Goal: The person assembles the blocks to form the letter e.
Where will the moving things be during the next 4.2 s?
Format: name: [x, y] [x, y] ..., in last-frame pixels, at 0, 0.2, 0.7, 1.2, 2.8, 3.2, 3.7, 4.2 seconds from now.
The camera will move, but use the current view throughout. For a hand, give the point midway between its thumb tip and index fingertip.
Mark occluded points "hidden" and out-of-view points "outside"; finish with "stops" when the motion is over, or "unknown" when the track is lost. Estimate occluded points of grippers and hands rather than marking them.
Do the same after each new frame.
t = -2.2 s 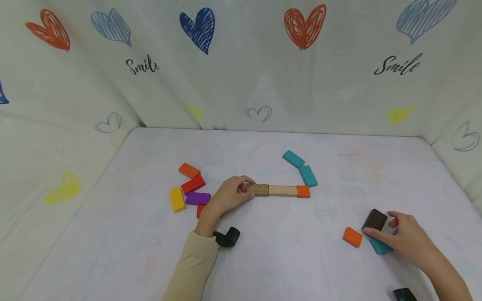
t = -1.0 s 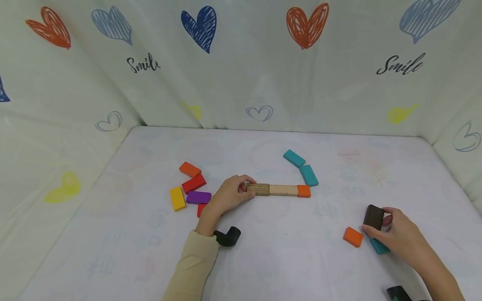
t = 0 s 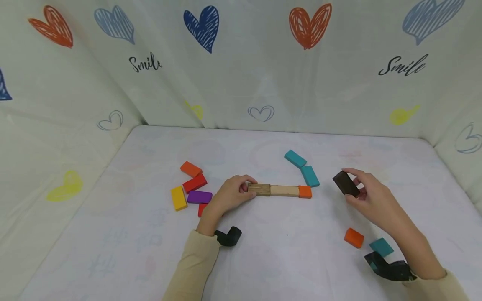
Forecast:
dark brown block: [346, 185] [330, 171] [299, 155] [283, 149] [274, 151] stops
right hand: [346, 186] [333, 176] [302, 157] [285, 149] [276, 150] [276, 149] [276, 149] [284, 150]

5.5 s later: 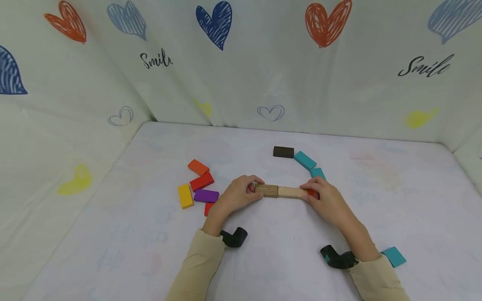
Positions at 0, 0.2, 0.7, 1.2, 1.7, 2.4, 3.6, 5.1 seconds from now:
red block: [202, 181] [202, 181] [202, 181] [203, 181] [203, 180] [204, 180] [255, 150] [264, 152]
left hand: [261, 192] [261, 191] [250, 179] [218, 171] [200, 179] [202, 179] [253, 150] [262, 151]

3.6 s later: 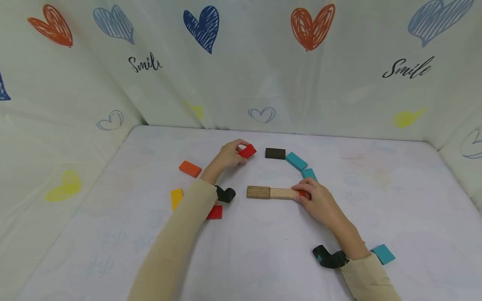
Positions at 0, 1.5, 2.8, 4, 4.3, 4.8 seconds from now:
left hand: [245, 153] [254, 153] [228, 160] [177, 191] [172, 196] [172, 200]

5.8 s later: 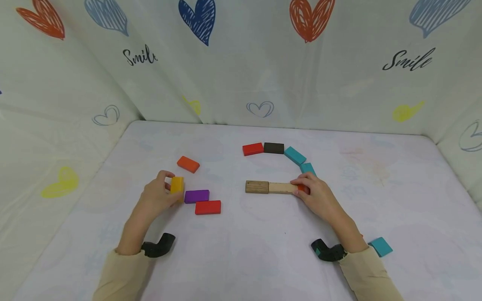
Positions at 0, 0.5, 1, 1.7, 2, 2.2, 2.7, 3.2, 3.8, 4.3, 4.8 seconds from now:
yellow block: [177, 188] [211, 173] [233, 165] [236, 163] stops
left hand: [173, 187] [208, 171] [231, 162] [234, 159] [234, 158] [235, 157] [235, 157] [235, 157] [228, 156] [215, 160] [200, 178]

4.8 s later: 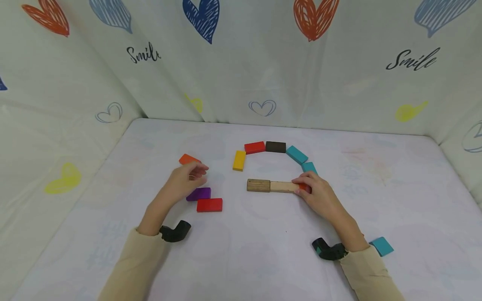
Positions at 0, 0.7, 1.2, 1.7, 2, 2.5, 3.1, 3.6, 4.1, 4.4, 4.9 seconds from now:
purple block: [200, 194] [200, 194] [199, 193] [203, 187] [217, 184] [237, 182] stops
left hand: [202, 176] [191, 196] [191, 197] [194, 191] [213, 187] [234, 182] [234, 180] stops

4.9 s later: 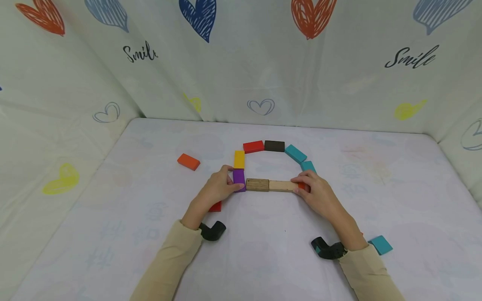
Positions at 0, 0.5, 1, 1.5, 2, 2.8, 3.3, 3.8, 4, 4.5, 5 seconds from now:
red block: [215, 207] [215, 207] [215, 207] [215, 207] [215, 207] [215, 207] [207, 210] [218, 214] [222, 217] [234, 213] [247, 207]
left hand: [235, 178] [233, 162] [244, 146] [244, 146] [242, 145] [211, 183] [201, 211] [216, 215] [220, 216] [229, 214] [241, 209]

